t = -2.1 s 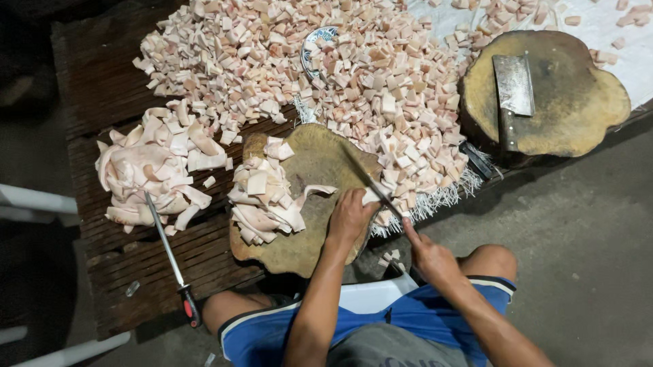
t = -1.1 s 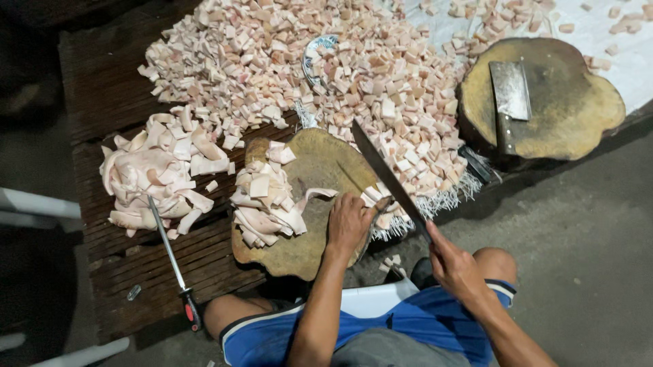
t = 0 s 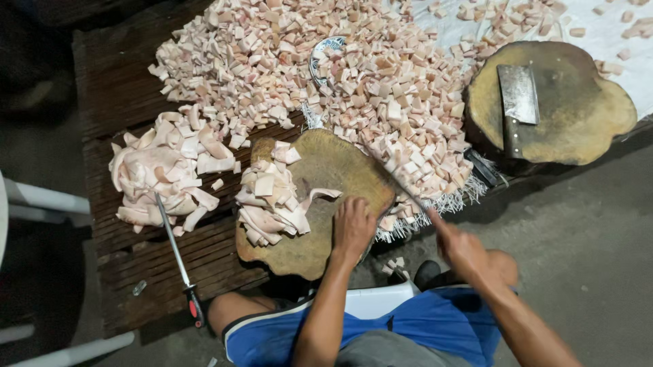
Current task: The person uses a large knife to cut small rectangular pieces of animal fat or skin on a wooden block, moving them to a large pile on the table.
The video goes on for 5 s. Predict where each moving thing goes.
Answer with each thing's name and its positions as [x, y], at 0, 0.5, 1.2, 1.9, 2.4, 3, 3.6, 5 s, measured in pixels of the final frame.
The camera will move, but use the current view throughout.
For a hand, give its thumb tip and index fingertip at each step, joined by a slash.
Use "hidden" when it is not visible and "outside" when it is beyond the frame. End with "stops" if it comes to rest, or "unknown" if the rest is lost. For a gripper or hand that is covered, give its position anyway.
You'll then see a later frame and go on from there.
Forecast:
long dark machete: [402, 187] [362, 205] [226, 252] [218, 259] [267, 247] [330, 232] [375, 155] [447, 123]
honing steel with red and black handle: [180, 261] [180, 261] [163, 280] [184, 252] [217, 278] [297, 246] [338, 260] [359, 273]
left hand: [371, 213]/[365, 202] [350, 205]/[348, 202] [217, 273]/[214, 274] [239, 269]/[230, 273] [270, 314]/[270, 317] [309, 276]/[307, 274] [329, 300]/[328, 293] [345, 304]/[343, 300]
right hand: [445, 242]/[434, 209] [382, 241]/[381, 226] [266, 276]/[257, 271] [262, 284]/[253, 276] [346, 223]/[342, 211] [384, 302]/[382, 294] [401, 259]/[402, 258] [440, 223]/[443, 220]

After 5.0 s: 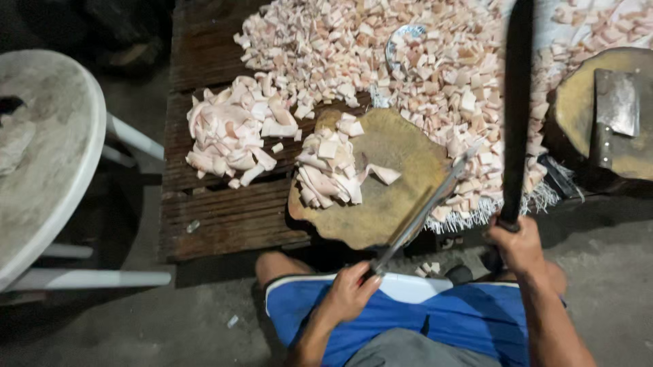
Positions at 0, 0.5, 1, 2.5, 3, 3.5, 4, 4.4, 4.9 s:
long dark machete: [515, 127] [437, 156] [425, 167] [487, 96] [456, 143] [423, 174] [394, 201] [406, 153] [281, 203]
honing steel with red and black handle: [410, 229] [409, 205] [421, 206] [424, 219] [423, 214] [394, 207] [416, 190] [400, 190] [270, 201]
left hand: [378, 278]/[376, 275] [379, 257]/[377, 256] [381, 261]/[378, 257] [390, 259]/[386, 256] [384, 261]/[379, 258] [363, 257]/[363, 260] [381, 243]/[377, 241] [370, 246]/[367, 247] [290, 259]/[291, 270]
right hand: [488, 227]/[491, 225] [441, 264]/[441, 250] [449, 265]/[449, 252] [437, 234]/[440, 231] [435, 242]/[434, 236] [479, 237]/[484, 225] [420, 283]/[419, 276] [413, 257]/[416, 249] [346, 238]/[347, 226]

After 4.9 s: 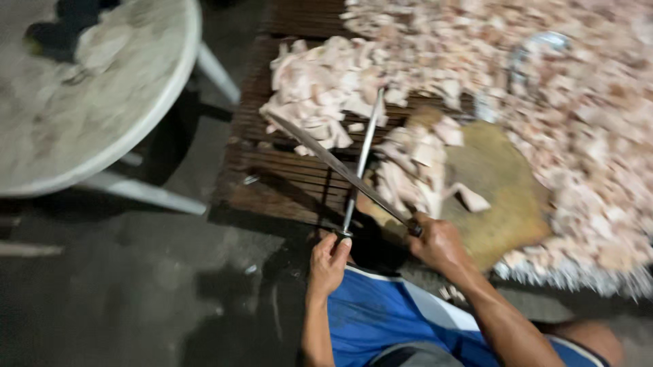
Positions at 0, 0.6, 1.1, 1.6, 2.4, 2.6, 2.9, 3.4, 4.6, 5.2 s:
long dark machete: [352, 178] [296, 185] [332, 163] [530, 190] [562, 246] [551, 231] [579, 209] [572, 219] [584, 203] [542, 221]
honing steel with red and black handle: [358, 181] [306, 161] [330, 155] [410, 174] stops
curved tapered strip of pork skin: [468, 197] [468, 197] [468, 197] [468, 197] [468, 197] [468, 197] [468, 197] [468, 197] [468, 197] [500, 194]
white rectangular strip of pork skin: hidden hidden hidden hidden [564, 191] [530, 226] [525, 225] [518, 224] [512, 222] [511, 220]
left hand: [348, 239]/[343, 249] [333, 213]/[332, 218] [373, 197]/[365, 188] [478, 183]/[455, 165] [524, 211]/[540, 206] [496, 233]/[507, 229] [485, 233]/[500, 221] [475, 230]/[491, 225] [488, 229]/[498, 225] [471, 200]/[486, 183]
right hand: [409, 238]/[413, 225] [356, 216]/[364, 205] [387, 227]/[392, 217] [514, 280]/[517, 269] [540, 302]/[541, 297] [543, 296]/[564, 280] [569, 305]/[602, 275] [565, 304]/[595, 270] [577, 306]/[613, 274] [553, 318]/[578, 281]

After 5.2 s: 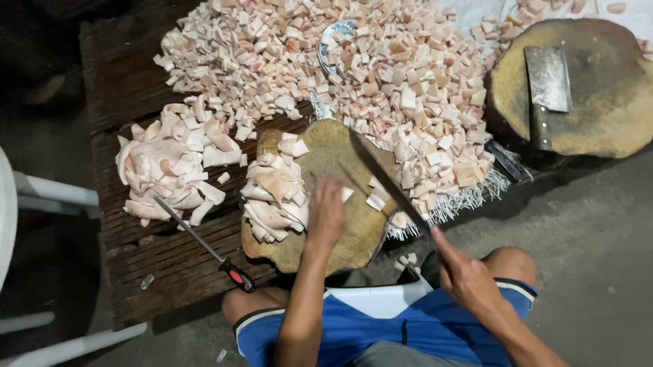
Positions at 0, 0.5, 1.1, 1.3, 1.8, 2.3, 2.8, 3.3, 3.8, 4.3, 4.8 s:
long dark machete: [394, 191] [411, 162] [430, 151] [441, 138] [464, 127] [413, 156] [396, 174] [380, 192] [370, 197] [379, 218] [376, 168]
curved tapered strip of pork skin: [341, 194] [356, 189] [394, 195] [397, 192] [396, 189] [379, 197] [378, 195] [370, 201] [367, 199] [374, 196] hidden
left hand: [339, 201]/[342, 182] [348, 186]/[346, 180] [381, 206]/[381, 185] [385, 205]/[379, 185] [389, 202]/[380, 181] [373, 209]/[366, 197] [377, 204]/[369, 192] [369, 210]/[362, 201] [366, 210]/[359, 204] [318, 199]/[302, 192] [288, 187]/[258, 182]
right hand: [442, 264]/[438, 226] [450, 221]/[442, 187] [459, 237]/[469, 204] [459, 243]/[469, 213] [479, 229]/[492, 196] [452, 235]/[452, 201] [440, 246]/[431, 207] [430, 254]/[418, 217] [425, 257]/[409, 222] [439, 274]/[421, 233] [419, 226]/[411, 197]

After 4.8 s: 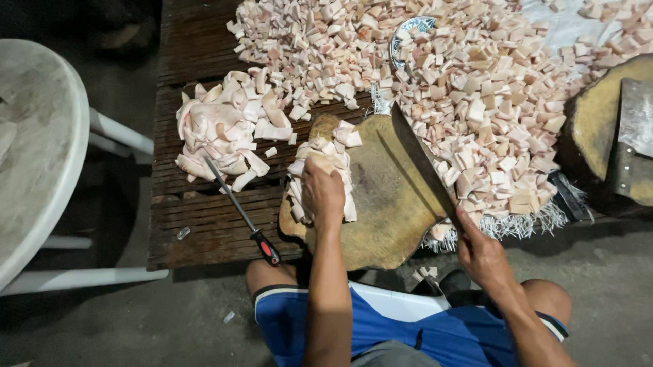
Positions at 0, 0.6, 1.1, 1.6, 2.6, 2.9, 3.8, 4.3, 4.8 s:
long dark machete: [428, 171] [462, 189] [540, 136] [507, 153] [454, 186] [435, 221] [485, 202] [447, 198] [579, 147]
narrow white strip of pork skin: hidden [450, 209] [437, 196] [445, 199] [446, 202] [446, 202] hidden hidden hidden
long pink strip of pork skin: hidden [380, 164] [380, 164] [380, 164] [380, 164] [381, 163] [435, 199] [439, 207] [439, 198]
left hand: [335, 172]/[307, 161] [418, 210]/[420, 198] [418, 208]/[411, 195] [426, 210]/[418, 195] [408, 210]/[402, 195] [383, 189]/[375, 171] [420, 213]/[424, 205] [419, 221]/[421, 208] [418, 211]/[419, 207]
right hand: [461, 239]/[461, 208] [481, 254]/[488, 225] [516, 255]/[537, 230] [517, 264]/[535, 232] [483, 268]/[490, 233] [481, 297]/[478, 257] [495, 261]/[509, 235] [486, 270]/[481, 234] [536, 265]/[567, 238]

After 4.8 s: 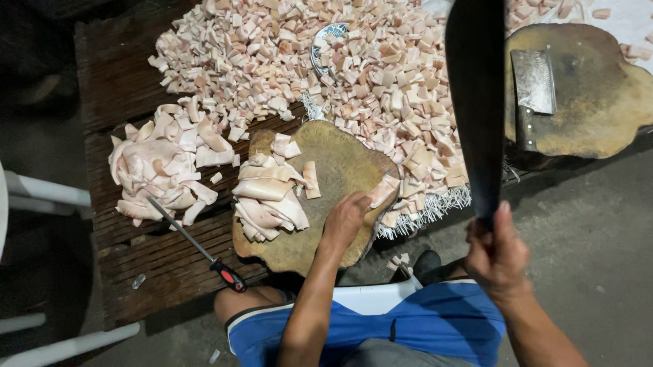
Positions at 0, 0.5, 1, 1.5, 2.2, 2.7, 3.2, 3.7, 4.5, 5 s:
long dark machete: [480, 122] [429, 141] [395, 183] [404, 178] [426, 179] [439, 129] [413, 157] [397, 181] [394, 157] [400, 177]
short pinkish strip of pork skin: [311, 179] [311, 179] [311, 179] [309, 178] [379, 186] [376, 196] [376, 197] [378, 202] hidden hidden
left hand: [367, 208]/[368, 203] [368, 211]/[367, 204] [363, 210]/[363, 207] [332, 196]/[310, 181] [369, 198]/[371, 182] [359, 200]/[357, 195] [360, 200]/[361, 201] [365, 198]/[365, 200] [295, 160]/[292, 155] [306, 177]/[297, 159]
right hand: [471, 234]/[488, 204] [462, 238]/[467, 205] [438, 249]/[433, 213] [445, 235]/[432, 201] [447, 233]/[452, 205] [463, 237]/[473, 206] [452, 242]/[453, 210] [438, 248]/[435, 216] [430, 215]/[424, 183] [425, 226]/[426, 200]

